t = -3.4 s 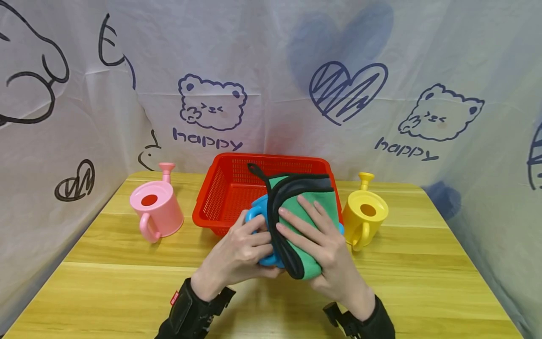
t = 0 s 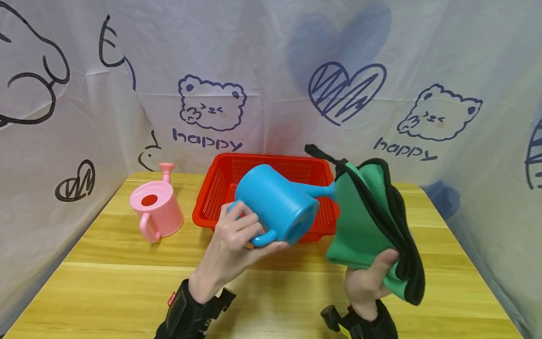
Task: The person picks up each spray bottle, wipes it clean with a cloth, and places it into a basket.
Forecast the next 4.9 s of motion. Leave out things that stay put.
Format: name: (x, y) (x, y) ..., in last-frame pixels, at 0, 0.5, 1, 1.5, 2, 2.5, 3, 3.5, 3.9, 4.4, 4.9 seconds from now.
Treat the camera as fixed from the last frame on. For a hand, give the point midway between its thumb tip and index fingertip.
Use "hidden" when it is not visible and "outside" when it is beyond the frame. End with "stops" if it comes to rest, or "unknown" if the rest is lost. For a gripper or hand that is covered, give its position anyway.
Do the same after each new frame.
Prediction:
blue watering can: (276, 204) (273, 210) (276, 218) (272, 222) (262, 220) (254, 208) (262, 198) (261, 198) (268, 196) (270, 199) (272, 204)
green cloth with black trim: hidden hidden hidden (311, 216) (301, 218) (295, 230) (293, 237) (293, 237) (290, 245) (290, 251) (294, 254)
left hand: (271, 243) (264, 232) (253, 221) (245, 219) (248, 217) (251, 220) (248, 222) (244, 223) (245, 224) (240, 225) (247, 227)

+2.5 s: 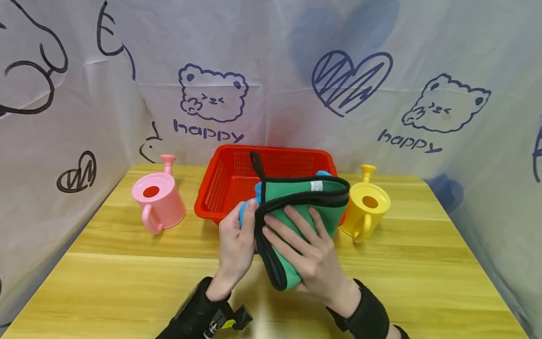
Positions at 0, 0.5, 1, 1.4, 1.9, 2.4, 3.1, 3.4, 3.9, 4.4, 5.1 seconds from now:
blue watering can: (257, 200) (264, 190) (263, 189) (271, 187) (272, 190) (275, 196) (266, 196) (273, 229) (271, 228) (264, 222) (257, 202)
green cloth with black trim: (298, 221) (295, 228) (296, 229) (293, 236) (292, 243) (297, 245) (301, 235) (310, 225) (306, 223) (302, 223) (294, 234)
left hand: (254, 211) (251, 213) (247, 215) (248, 215) (242, 217) (249, 219) (255, 222) (253, 222) (255, 222) (255, 220) (250, 219)
right hand: (266, 246) (267, 250) (266, 252) (265, 256) (269, 261) (272, 263) (274, 257) (283, 246) (280, 245) (275, 245) (271, 254)

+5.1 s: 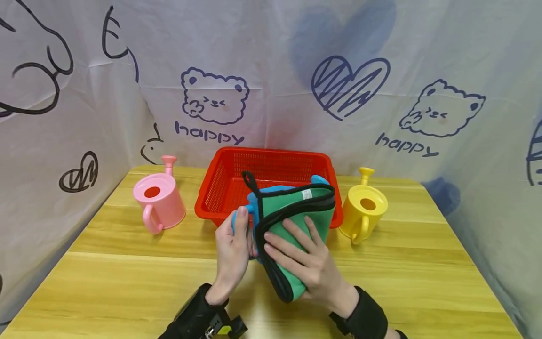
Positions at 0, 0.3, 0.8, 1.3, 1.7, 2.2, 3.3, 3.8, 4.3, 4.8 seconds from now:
blue watering can: (257, 202) (267, 227) (277, 230) (278, 257) (279, 246) (264, 206) (238, 184) (237, 190) stops
green cloth with black trim: (293, 234) (300, 223) (311, 210) (390, 208) (403, 209) (400, 214) (391, 217) stops
left hand: (250, 219) (253, 222) (251, 225) (246, 246) (246, 249) (234, 224) (234, 198) (230, 206) (231, 206) (205, 190)
right hand: (270, 253) (275, 245) (299, 224) (408, 210) (421, 209) (418, 211) (403, 214) (401, 214) (403, 217) (406, 218)

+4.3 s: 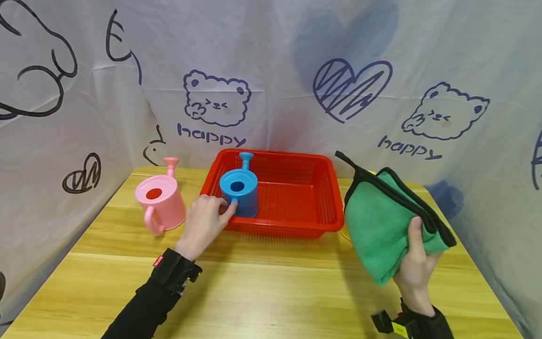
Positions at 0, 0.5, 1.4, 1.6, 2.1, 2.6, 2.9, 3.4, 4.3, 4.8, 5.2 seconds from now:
green cloth with black trim: (392, 222) (395, 223) (394, 224) (393, 224) (392, 225) (393, 225) (388, 225) (365, 221) (329, 207) stops
pink watering can: (161, 202) (161, 202) (161, 202) (161, 202) (162, 202) (160, 201) (160, 200) (197, 199) (272, 196) (286, 191) (290, 195)
left hand: (232, 208) (206, 192) (150, 197) (152, 203) (156, 208) (154, 217) (148, 215) unknown
right hand: (405, 221) (408, 222) (407, 223) (406, 223) (404, 219) (404, 219) (401, 218) (377, 214) (328, 209) (315, 204) (315, 203)

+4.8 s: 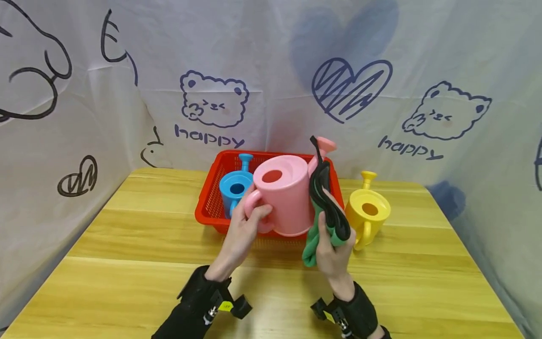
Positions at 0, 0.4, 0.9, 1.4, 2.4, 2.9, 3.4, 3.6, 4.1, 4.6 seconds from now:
green cloth with black trim: (325, 209) (328, 209) (319, 202) (307, 206) (306, 208) (312, 200) (303, 213) (303, 216) (305, 213) (308, 206)
pink watering can: (284, 195) (287, 200) (283, 208) (268, 198) (267, 201) (278, 212) (262, 213) (260, 214) (261, 205) (269, 204)
left hand: (266, 189) (280, 189) (280, 198) (278, 194) (277, 194) (279, 196) (273, 192) (265, 191) (273, 192) (279, 193)
right hand: (313, 207) (314, 206) (303, 203) (278, 223) (285, 224) (292, 213) (283, 232) (284, 237) (283, 233) (284, 216)

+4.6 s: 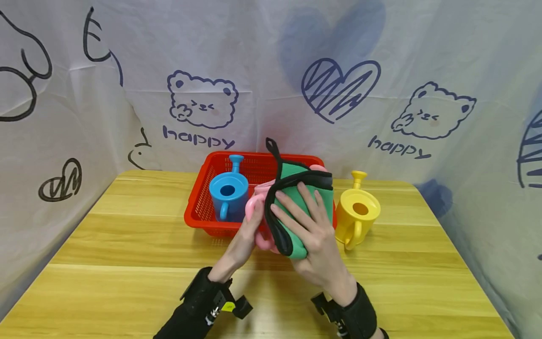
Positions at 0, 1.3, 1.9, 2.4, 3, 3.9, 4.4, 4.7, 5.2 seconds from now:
green cloth with black trim: (298, 207) (307, 202) (291, 214) (289, 218) (302, 205) (302, 204) (293, 213) stops
pink watering can: (259, 206) (272, 210) (251, 199) (247, 201) (265, 211) (270, 210) (254, 196) stops
left hand: (269, 194) (257, 191) (257, 190) (257, 190) (256, 192) (258, 189) (267, 192) stops
right hand: (274, 218) (292, 203) (260, 233) (259, 240) (280, 214) (287, 205) (261, 231) stops

